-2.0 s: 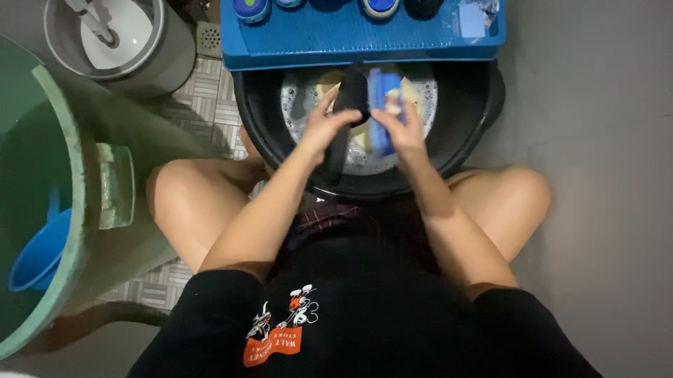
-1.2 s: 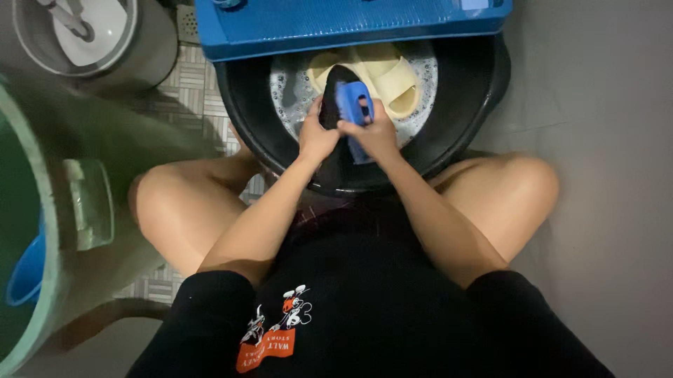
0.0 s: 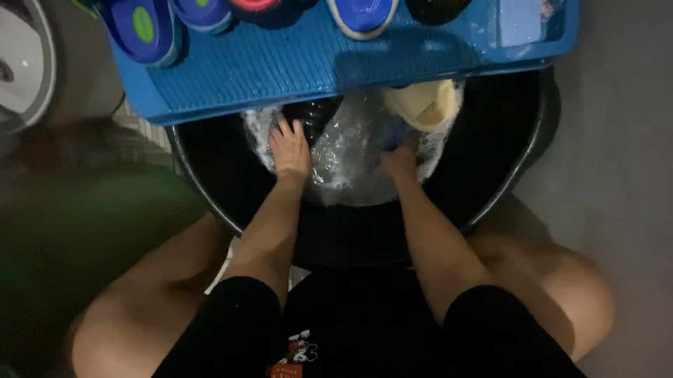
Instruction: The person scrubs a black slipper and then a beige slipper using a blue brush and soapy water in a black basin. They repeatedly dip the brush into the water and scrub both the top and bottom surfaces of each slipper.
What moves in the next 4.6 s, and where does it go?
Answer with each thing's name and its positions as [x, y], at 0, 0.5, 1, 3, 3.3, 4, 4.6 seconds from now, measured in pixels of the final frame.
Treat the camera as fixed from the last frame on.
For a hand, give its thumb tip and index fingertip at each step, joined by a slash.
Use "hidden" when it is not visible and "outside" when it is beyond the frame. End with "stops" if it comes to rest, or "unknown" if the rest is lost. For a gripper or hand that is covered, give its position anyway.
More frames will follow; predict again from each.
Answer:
black slipper: [311, 116] [325, 132] [335, 203] hidden [464, 24] [457, 21] [457, 21]
blue scrub brush: [392, 136] [352, 133] [409, 158] [502, 104] [516, 5] [492, 3] [363, 146]
beige slipper: [362, 145] [362, 145] [362, 145] [362, 145] [362, 145] [362, 145] [332, 140]
left hand: [301, 146]/[291, 123] [349, 158]/[326, 142] [322, 196]/[338, 192] unknown
right hand: [369, 148]/[400, 126] [357, 147]/[351, 133] [414, 157]/[396, 150] [511, 110]/[487, 105] [515, 2]/[514, 2] outside [356, 162]/[367, 123]

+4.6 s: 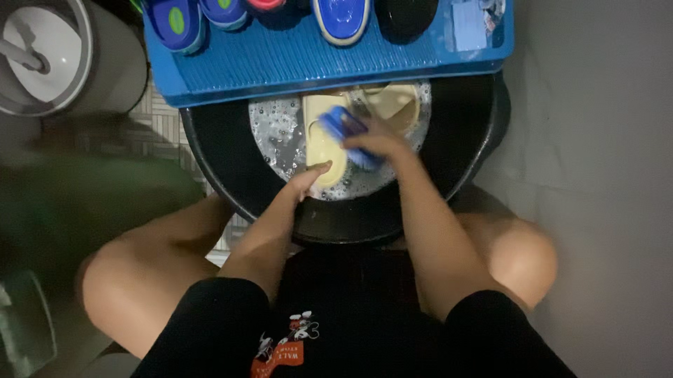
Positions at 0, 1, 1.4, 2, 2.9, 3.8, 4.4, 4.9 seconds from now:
blue scrub brush: [350, 136] [497, 16] [485, 20] [484, 18] [515, 81] [319, 121] [246, 146] [299, 155]
beige slipper: [325, 139] [353, 168] [372, 129] [382, 117] [379, 133] [238, 157] [220, 155] [253, 182]
left hand: [329, 163]/[324, 164] [323, 186]/[321, 169] [331, 160]/[330, 145] [343, 149]/[341, 135] [336, 170]/[336, 151] [266, 150]/[271, 81] [265, 158]/[251, 72] [291, 181]/[274, 125]
right hand: [344, 148]/[355, 117] [477, 46]/[518, 14] [486, 54]/[508, 8] [481, 40]/outside [523, 85]/[513, 61] [308, 165]/[343, 87] [253, 173]/[268, 109] [289, 197]/[318, 136]

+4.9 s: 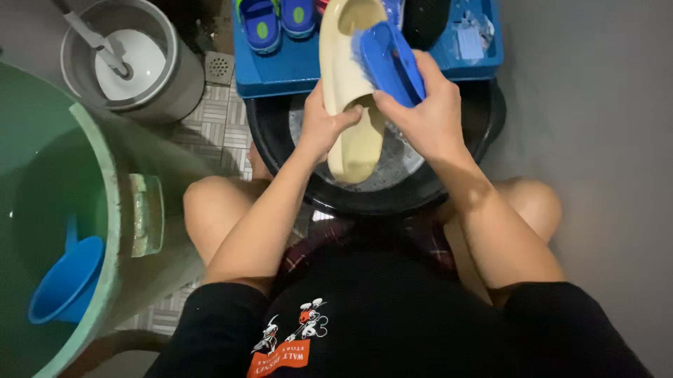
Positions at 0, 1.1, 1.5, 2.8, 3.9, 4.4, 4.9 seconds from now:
blue scrub brush: [389, 63] [383, 104] [404, 67] [419, 54] [423, 77] [402, 94] [408, 103]
beige slipper: [351, 89] [337, 90] [353, 103] [365, 110] [370, 101] [357, 101] [354, 106]
left hand: [358, 117]/[350, 76] [341, 104]/[332, 77] [344, 112]/[343, 88] [359, 126]/[349, 80] [370, 123]/[354, 71] [358, 136]/[349, 76] [350, 138]/[349, 78]
right hand: [379, 93]/[401, 52] [373, 123]/[397, 88] [388, 88]/[408, 63] [402, 72]/[423, 56] [421, 81]/[425, 68] [408, 101]/[409, 87] [405, 85]/[422, 97]

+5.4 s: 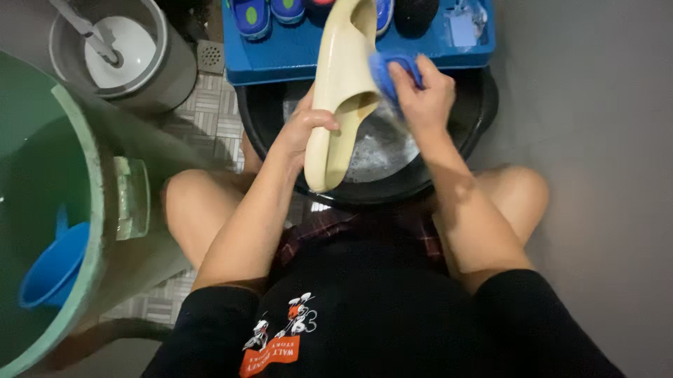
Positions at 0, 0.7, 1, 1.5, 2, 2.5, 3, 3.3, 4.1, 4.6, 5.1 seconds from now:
blue scrub brush: [394, 76] [393, 47] [395, 65] [379, 16] [384, 23] [394, 24] [400, 44] [355, 61] [402, 78] [386, 61] [379, 49]
beige slipper: [343, 92] [343, 88] [342, 90] [351, 90] [354, 90] [356, 93] [357, 91] [346, 96] [339, 87] [339, 89] [347, 91]
left hand: [332, 125]/[344, 69] [344, 117]/[335, 57] [342, 121]/[327, 53] [350, 127]/[337, 50] [353, 128]/[339, 56] [350, 126]/[346, 61] [345, 133]/[352, 76] [347, 103]/[342, 78] [335, 100]/[326, 70] [339, 107]/[329, 73] [347, 105]/[336, 76]
right hand: [392, 58]/[409, 71] [382, 46]/[410, 65] [382, 52]/[406, 69] [371, 10]/[390, 6] [377, 10]/[396, 12] [388, 8]/[405, 14] [398, 26]/[419, 48] [349, 58]/[377, 71] [397, 57]/[417, 78] [376, 50]/[392, 64] [371, 41]/[391, 47]

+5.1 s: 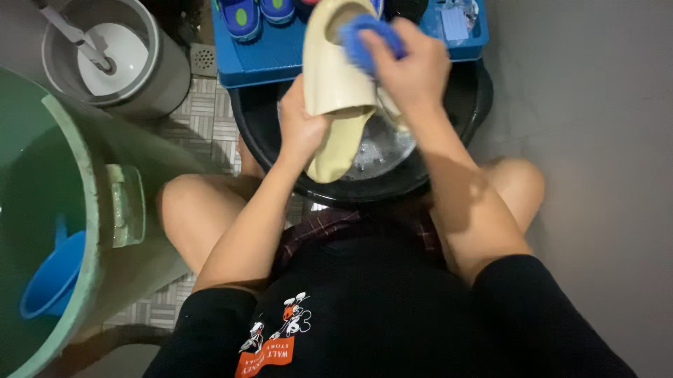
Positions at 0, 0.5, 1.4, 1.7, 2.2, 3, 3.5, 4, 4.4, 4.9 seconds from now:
blue scrub brush: [370, 44] [372, 57] [352, 54] [384, 67] [388, 67] [386, 56] [345, 76] [370, 64] [387, 76] [383, 89]
beige slipper: [340, 88] [339, 95] [337, 97] [331, 93] [336, 94] [332, 84] [333, 91] [335, 93] [317, 82] [327, 93]
left hand: [340, 102]/[328, 74] [335, 105]/[330, 81] [330, 104]/[324, 83] [322, 104]/[317, 84] [326, 103]/[322, 84] [332, 98]/[321, 67] [332, 100]/[323, 75] [331, 98]/[326, 76] [318, 93]/[313, 72] [322, 96]/[324, 75]
right hand: [362, 36]/[382, 42] [361, 38]/[385, 47] [348, 45]/[369, 47] [374, 48]/[398, 62] [377, 44]/[401, 64] [382, 52]/[397, 62] [349, 78]/[371, 79] [366, 72]/[389, 80] [375, 83]/[392, 85] [377, 86]/[399, 102]

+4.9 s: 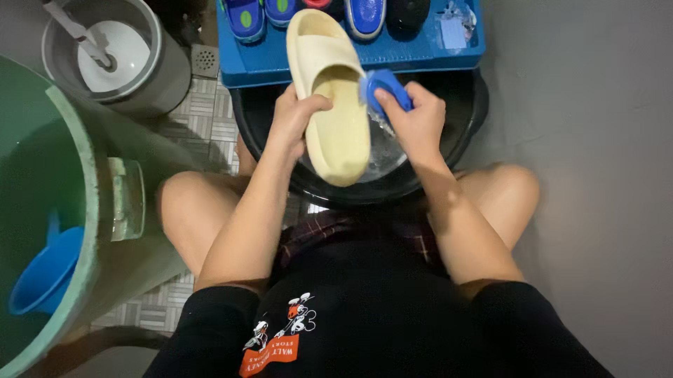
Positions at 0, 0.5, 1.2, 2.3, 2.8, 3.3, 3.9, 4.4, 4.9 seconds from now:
blue scrub brush: [385, 94] [393, 72] [370, 72] [348, 88] [351, 86] [350, 84] [383, 77] [359, 107] [373, 84]
beige slipper: [330, 97] [331, 82] [337, 84] [331, 81] [330, 81] [330, 82] [334, 83] [337, 101] [344, 109]
left hand: [325, 100]/[327, 79] [304, 66]/[344, 67] [319, 72]/[356, 74] [310, 75]/[348, 73] [310, 73]/[348, 76] [311, 76]/[345, 78] [316, 100]/[338, 77] [330, 86]/[338, 85] [345, 91]/[345, 82]
right hand: [379, 91]/[400, 107] [385, 75]/[398, 87] [364, 76]/[379, 82] [347, 93]/[357, 86] [352, 93]/[358, 88] [347, 90]/[353, 86] [377, 75]/[390, 90] [355, 115]/[366, 110] [375, 87]/[391, 91]

